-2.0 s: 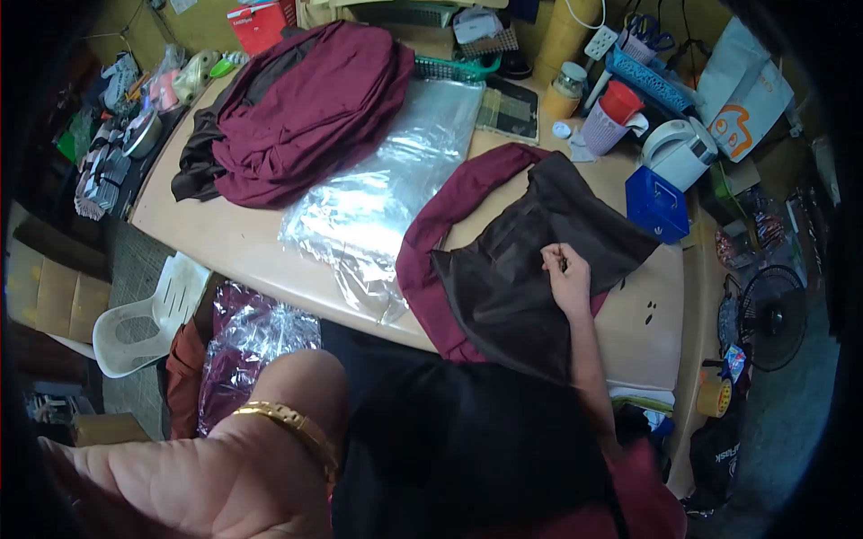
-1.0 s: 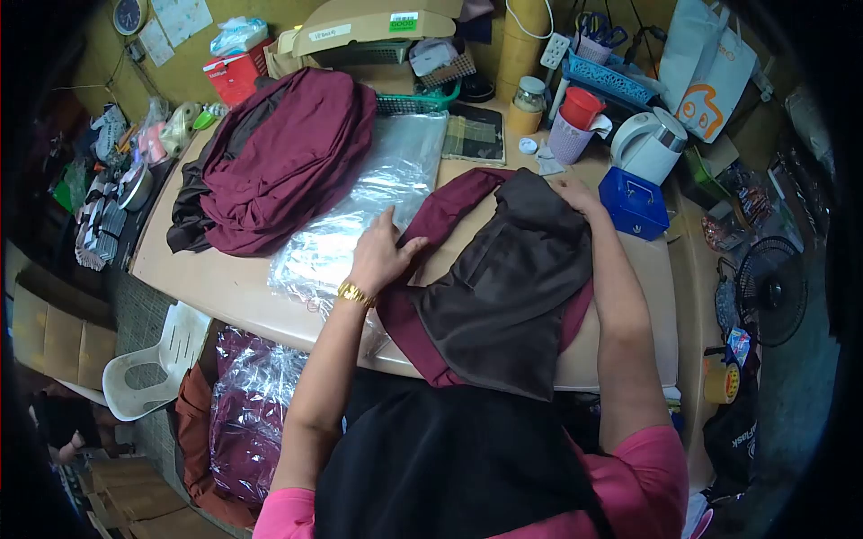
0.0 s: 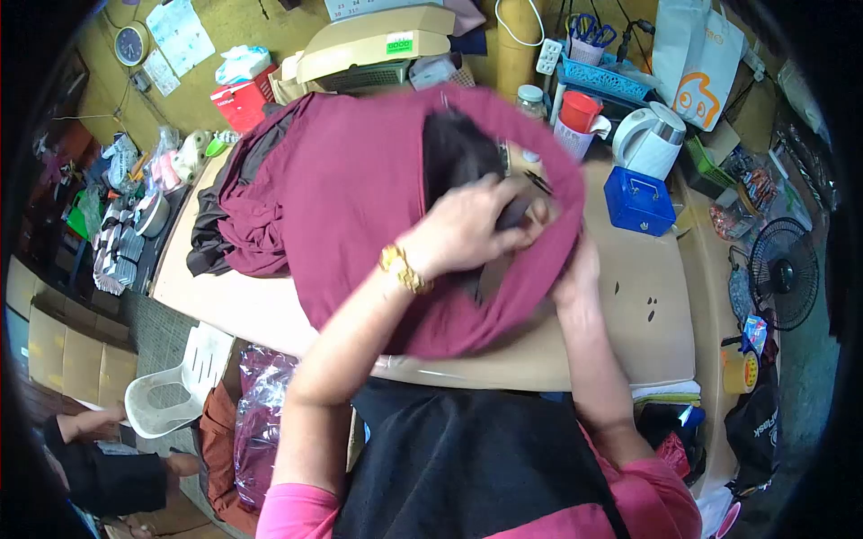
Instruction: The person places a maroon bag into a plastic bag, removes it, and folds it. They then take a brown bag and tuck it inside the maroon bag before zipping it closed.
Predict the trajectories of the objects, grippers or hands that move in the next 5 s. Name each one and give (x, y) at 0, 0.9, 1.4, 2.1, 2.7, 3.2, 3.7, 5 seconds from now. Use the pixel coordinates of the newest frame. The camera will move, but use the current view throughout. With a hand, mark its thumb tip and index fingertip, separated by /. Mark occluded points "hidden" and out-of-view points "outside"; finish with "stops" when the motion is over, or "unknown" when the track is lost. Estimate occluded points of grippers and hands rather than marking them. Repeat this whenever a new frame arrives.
maroon shoulder bag with brown lining: (411, 216) (441, 280) (450, 282) (459, 289) (496, 283) (541, 273) (583, 306) (511, 318)
left hand: (519, 224)/(518, 193) (354, 288)/(324, 269) (358, 259)/(341, 245) (451, 259)/(444, 259) (469, 265)/(467, 266) (547, 371)/(539, 374) (472, 288)/(476, 257) (460, 366)/(463, 341)
right hand: (576, 201)/(543, 196) (545, 240)/(544, 239) (571, 296)/(572, 292) (580, 275)/(562, 253) (532, 290)/(509, 274) unknown

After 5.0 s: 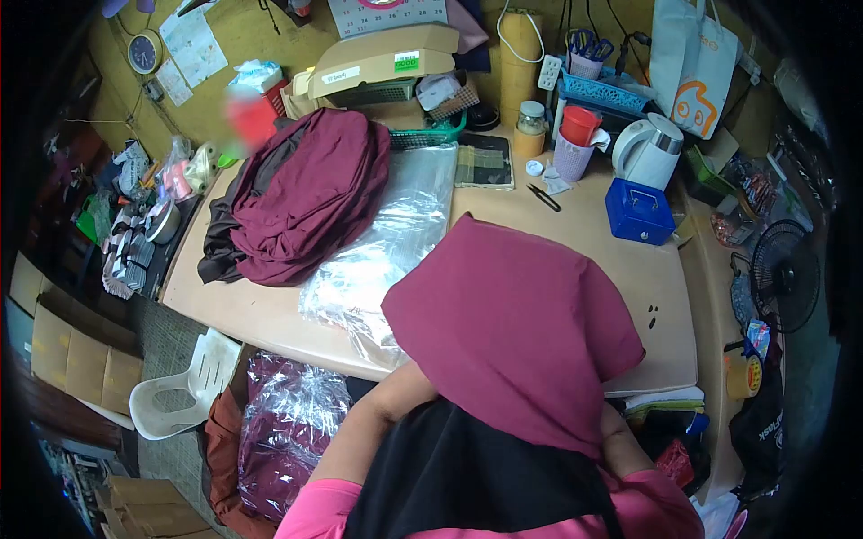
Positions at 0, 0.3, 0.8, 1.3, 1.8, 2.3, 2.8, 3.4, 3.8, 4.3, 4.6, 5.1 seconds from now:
maroon shoulder bag with brown lining: (512, 323) (608, 274) (595, 190) (532, 265) (536, 275) (542, 284) (508, 234) (504, 205) (501, 258) (501, 258) (499, 253) (516, 263)
left hand: (464, 369)/(466, 346) (504, 272)/(520, 277) (429, 260)/(485, 255) (462, 262)/(453, 236) (441, 235)/(456, 231) (415, 231)/(435, 205) (379, 188)/(378, 181) (482, 249)/(443, 217) (464, 323)/(454, 300) (492, 313)/(495, 299) (502, 286)/(509, 270) (471, 334)/(468, 318)

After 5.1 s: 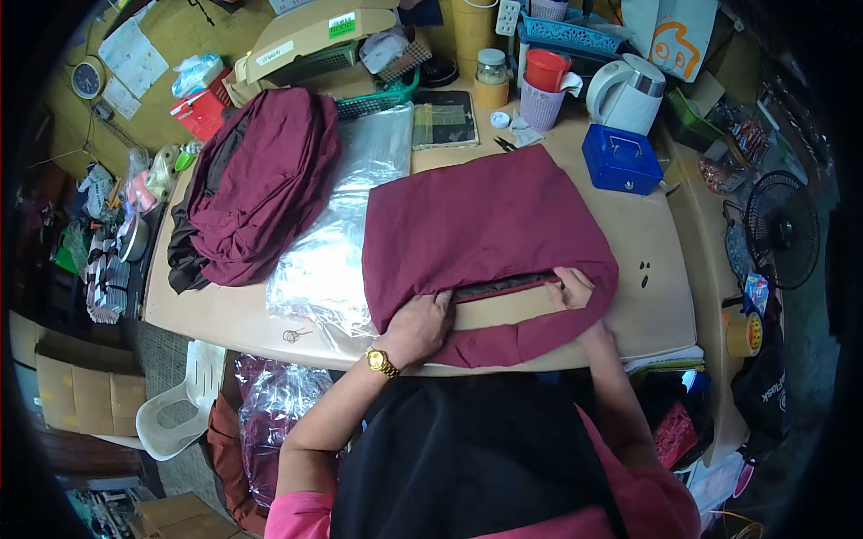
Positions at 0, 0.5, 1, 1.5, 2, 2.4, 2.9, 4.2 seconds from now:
maroon shoulder bag with brown lining: (485, 229) (483, 222) (478, 210) (477, 204) (492, 216) (484, 222) (499, 229) (498, 226)
left hand: (444, 313)/(440, 294) (458, 270)/(435, 271) (476, 275)/(475, 267) (493, 226)/(492, 227) (458, 293)/(465, 270) (405, 291)/(391, 278) (442, 310)/(429, 312) (435, 322)/(422, 314)
right hand: (550, 283)/(552, 266) (518, 254)/(537, 232) (487, 276)/(490, 257) (477, 296)/(477, 266) (543, 259)/(548, 251) (626, 301)/(630, 297) (449, 314)/(458, 305) (445, 316)/(454, 315)

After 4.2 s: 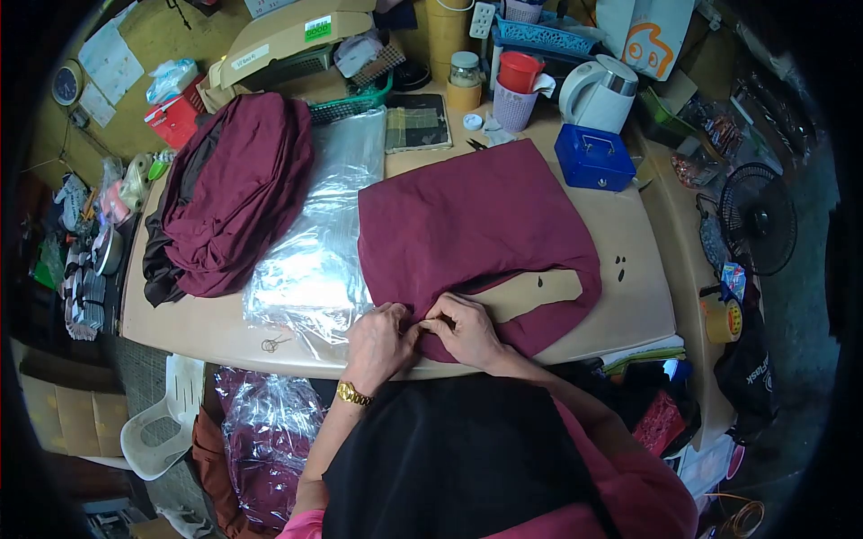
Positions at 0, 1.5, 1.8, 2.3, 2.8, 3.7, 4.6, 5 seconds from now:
maroon shoulder bag with brown lining: (475, 226) (459, 227) (454, 241) (451, 253) (424, 234) (450, 242) (444, 240) (442, 237)
left hand: (415, 325)/(402, 317) (414, 335)/(396, 332) (366, 328)/(347, 329) (359, 197)/(354, 198) (320, 165)/(313, 168) (394, 325)/(377, 254) (428, 358)/(422, 328) (399, 314)/(387, 313)
right hand: (426, 318)/(434, 316) (465, 279)/(475, 281) (576, 260)/(586, 264) (533, 171)/(531, 176) (526, 221)/(538, 194) (549, 292)/(544, 283) (476, 341)/(484, 319) (497, 295)/(520, 297)

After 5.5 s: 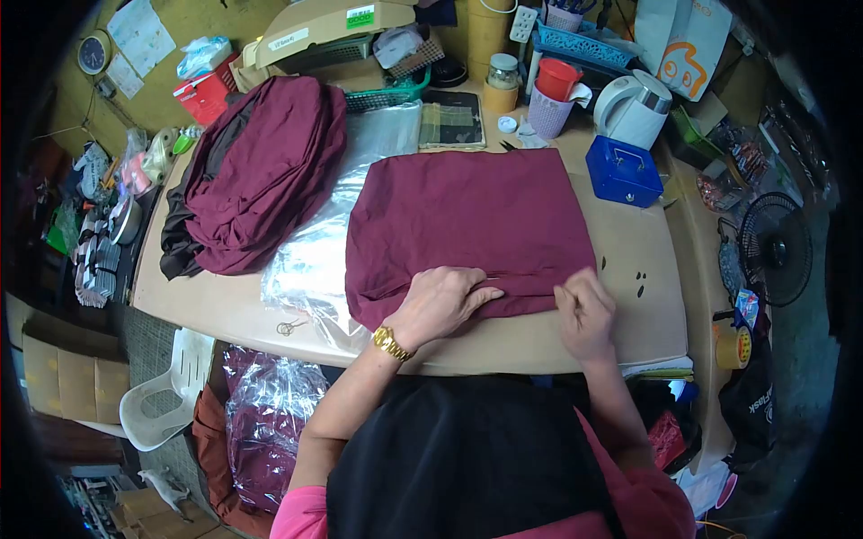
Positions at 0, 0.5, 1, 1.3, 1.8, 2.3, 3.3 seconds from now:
maroon shoulder bag with brown lining: (469, 224) (474, 226) (458, 222) (453, 221) (445, 213) (451, 215) (457, 213)
left hand: (499, 293)/(474, 288) (492, 302)/(472, 301) (549, 297)/(529, 271) (542, 274)/(524, 271) (538, 277)/(514, 273) (521, 269)/(504, 266) (498, 291)/(485, 280)
right hand: (544, 290)/(555, 298) (513, 304)/(505, 293) (532, 292)/(531, 280) (528, 299)/(522, 291) (537, 287)/(528, 278) (539, 280)/(532, 271) (550, 262)/(533, 246)

